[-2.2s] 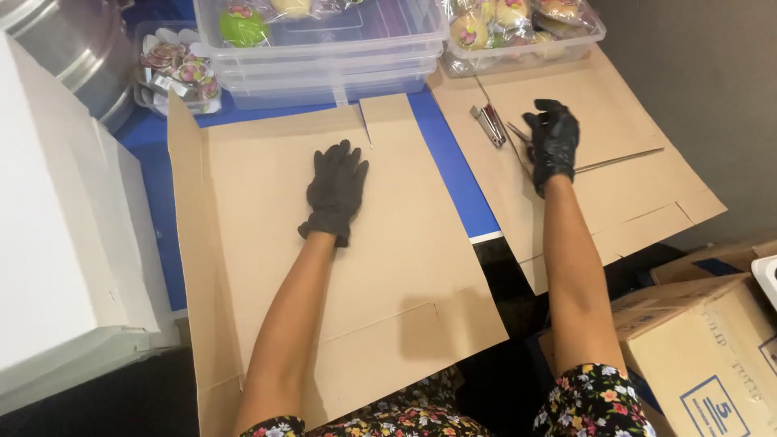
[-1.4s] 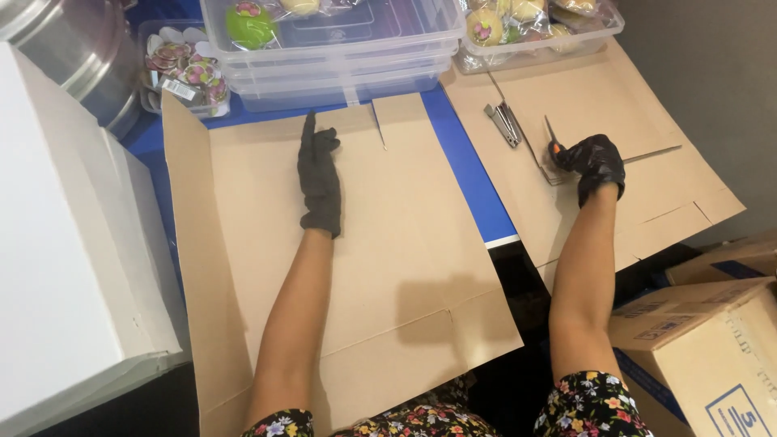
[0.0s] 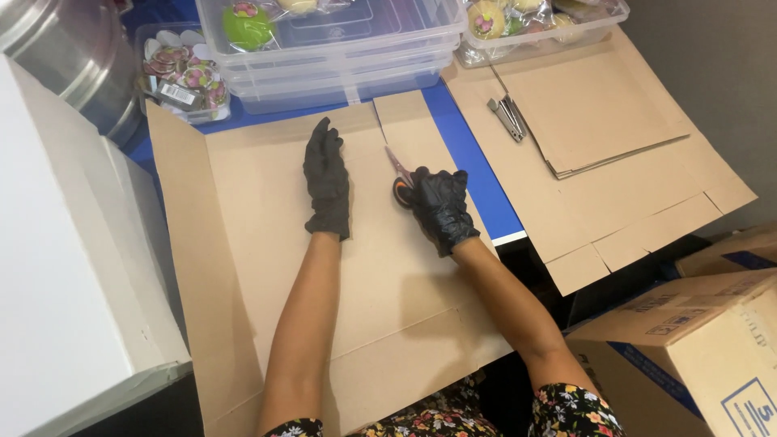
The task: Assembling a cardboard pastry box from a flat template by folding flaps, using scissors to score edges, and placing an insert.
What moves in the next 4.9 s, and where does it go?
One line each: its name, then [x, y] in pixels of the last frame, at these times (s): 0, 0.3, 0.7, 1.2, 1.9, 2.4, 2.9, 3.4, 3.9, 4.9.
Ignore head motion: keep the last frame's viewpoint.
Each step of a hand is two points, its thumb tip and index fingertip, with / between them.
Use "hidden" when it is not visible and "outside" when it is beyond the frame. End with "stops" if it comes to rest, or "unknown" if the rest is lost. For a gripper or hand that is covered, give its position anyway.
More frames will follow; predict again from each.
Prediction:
scissors with orange and black handles: [404, 181] [397, 184] [405, 179] [408, 182] [401, 177] [403, 178] [399, 177] [412, 180] [398, 178] [426, 166]
left hand: [332, 143]/[323, 122] [334, 140]/[323, 122] [331, 138]/[322, 121] [332, 136]/[324, 120] [334, 138]/[327, 124] [333, 139]/[328, 123] [335, 142]/[325, 126] [373, 164]/[371, 140] [356, 153]/[355, 128] [394, 159]/[384, 134]
right hand: [393, 190]/[414, 186] [391, 190]/[405, 190] [398, 190]/[418, 188] [397, 193]/[422, 187] [394, 191]/[415, 175] [404, 194]/[417, 175] [395, 177]/[411, 179] [403, 192]/[424, 183] [392, 185]/[416, 172] [419, 174]/[438, 176]

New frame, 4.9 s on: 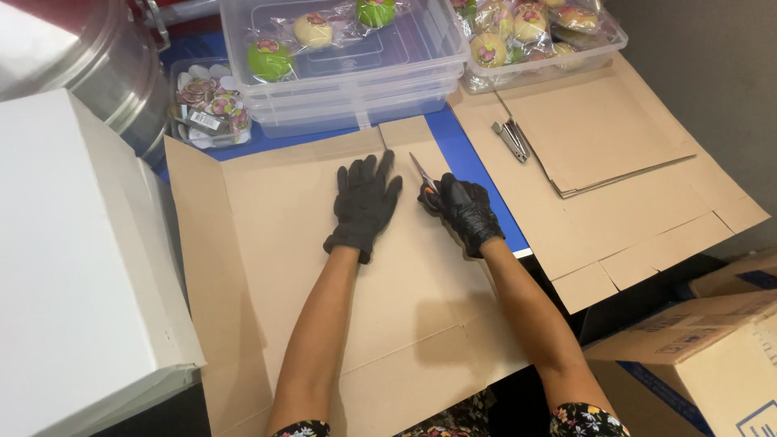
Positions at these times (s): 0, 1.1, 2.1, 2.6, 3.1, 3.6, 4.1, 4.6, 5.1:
scissors with orange and black handles: [430, 186] [415, 193] [415, 190] [424, 189] [405, 196] [406, 189] [429, 188] [416, 187] [437, 177]
left hand: [400, 179]/[391, 155] [335, 154]/[330, 138] [338, 156]/[347, 146] [341, 159]/[347, 144] [341, 158]/[339, 142] [346, 161]/[346, 147] [349, 158]/[346, 146] [343, 156]/[337, 143] [402, 186]/[391, 165]
right hand: [424, 193]/[442, 195] [416, 204]/[426, 186] [414, 204]/[429, 188] [420, 204]/[438, 192] [389, 201]/[417, 209] [406, 200]/[423, 198] [425, 201]/[442, 189] [420, 198]/[430, 179] [434, 190]/[446, 187]

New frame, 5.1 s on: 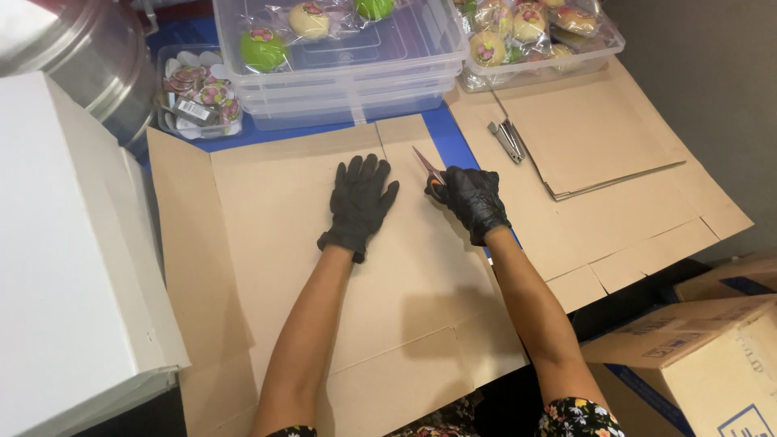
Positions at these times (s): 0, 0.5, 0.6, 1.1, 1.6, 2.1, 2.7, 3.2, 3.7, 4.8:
brown cardboard box template with white underside: [344, 285] [342, 286] [344, 285] [344, 284] [348, 283] [349, 292] [361, 285] [365, 278] [383, 279] [366, 279]
scissors with orange and black handles: [435, 176] [412, 190] [410, 192] [401, 191] [554, 132] [554, 153] stops
left hand: [399, 184]/[387, 163] [343, 162]/[340, 145] [348, 169]/[347, 151] [350, 167]/[349, 151] [382, 180]/[377, 160] [342, 187]/[343, 166] [356, 179]/[351, 162] [217, 126]/[208, 116] [270, 152]/[258, 134] [260, 177]/[251, 171]
right hand: [430, 189]/[443, 186] [409, 206]/[428, 201] [401, 205]/[425, 205] [401, 210]/[419, 201] [543, 138]/[562, 145] [380, 251]/[365, 208] [389, 191]/[384, 153] [394, 187]/[388, 152] [391, 185]/[385, 153] [392, 190]/[389, 159]

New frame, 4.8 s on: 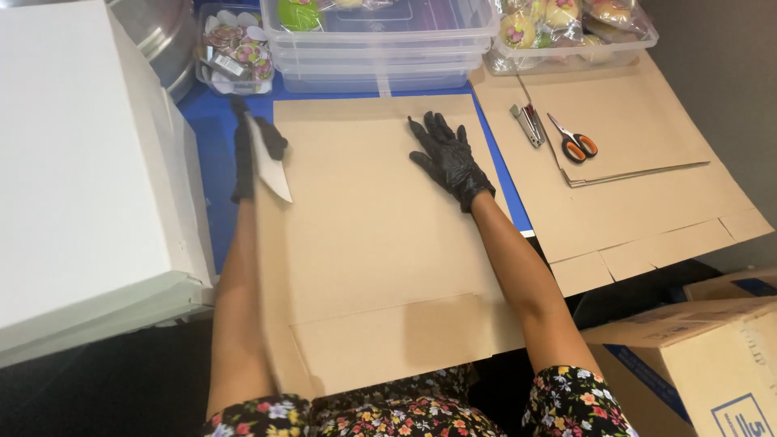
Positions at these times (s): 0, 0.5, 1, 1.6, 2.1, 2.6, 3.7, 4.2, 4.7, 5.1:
brown cardboard box template with white underside: [376, 240] [395, 233] [394, 232] [392, 224] [404, 225] [397, 227] [398, 227] [401, 230] [398, 230] [386, 226]
left hand: [284, 130]/[276, 125] [289, 109]/[291, 128] [252, 95]/[283, 132] [250, 124]/[264, 124] [312, 103]/[308, 138] [318, 112]/[308, 146] [324, 124]/[314, 98] [293, 109]/[279, 85] [318, 113]/[314, 83] [353, 138]/[344, 113]
right hand: [409, 154]/[409, 124] [349, 214]/[345, 188] [329, 379]/[299, 334] [330, 338]/[321, 311] [361, 252]/[347, 240] [342, 251]/[348, 232] [320, 231]/[314, 198] [305, 178]/[298, 141] [313, 175]/[306, 155] [405, 130]/[395, 108]

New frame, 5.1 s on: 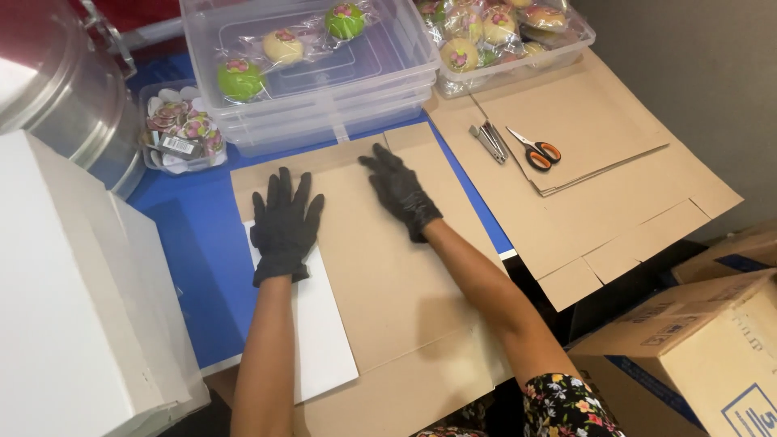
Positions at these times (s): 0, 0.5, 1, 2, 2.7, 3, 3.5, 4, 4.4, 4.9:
brown cardboard box template with white underside: [370, 279] [364, 278] [366, 277] [368, 283] [362, 285] [363, 283] [351, 292] [348, 285] stops
left hand: [321, 200]/[307, 175] [307, 207]/[294, 182] [306, 206]/[294, 182] [307, 205]/[296, 181] [307, 203]/[297, 181] [308, 204]/[298, 181] [394, 233]/[395, 204] [390, 223]/[387, 197] stops
right hand: [372, 179]/[358, 160] [401, 141]/[398, 121] [380, 142]/[378, 132] [382, 130]/[390, 128] [420, 162]/[420, 168] [415, 224]/[414, 190] [395, 228]/[389, 191] [418, 196]/[424, 161] [426, 203]/[423, 170] [423, 184]/[428, 157]

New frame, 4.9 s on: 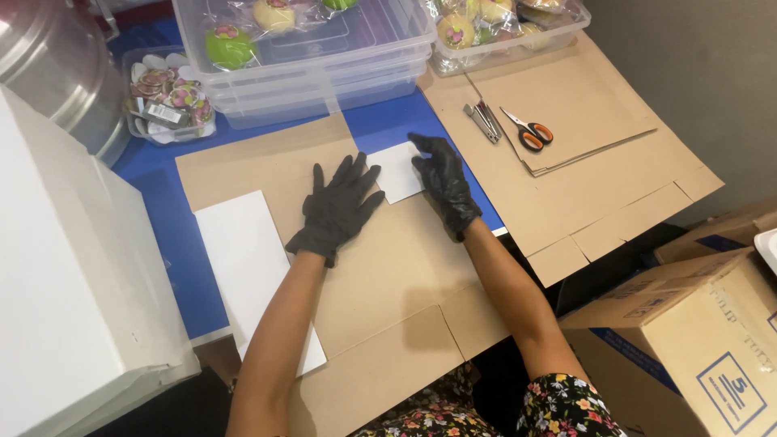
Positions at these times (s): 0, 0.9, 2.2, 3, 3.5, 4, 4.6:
brown cardboard box template with white underside: [342, 257] [338, 261] [339, 262] [335, 250] [331, 244] [330, 237] [329, 245]
left hand: [381, 196]/[379, 171] [379, 197]/[378, 172] [376, 190]/[374, 166] [376, 195]/[375, 171] [374, 190]/[375, 169] [327, 182]/[337, 189] [295, 244]/[301, 255]
right hand: [416, 159]/[420, 131] [491, 276]/[480, 254] [456, 296]/[427, 289] [421, 294]/[416, 287] [413, 286]/[436, 284] [420, 269]/[431, 261] [440, 268]/[460, 268]

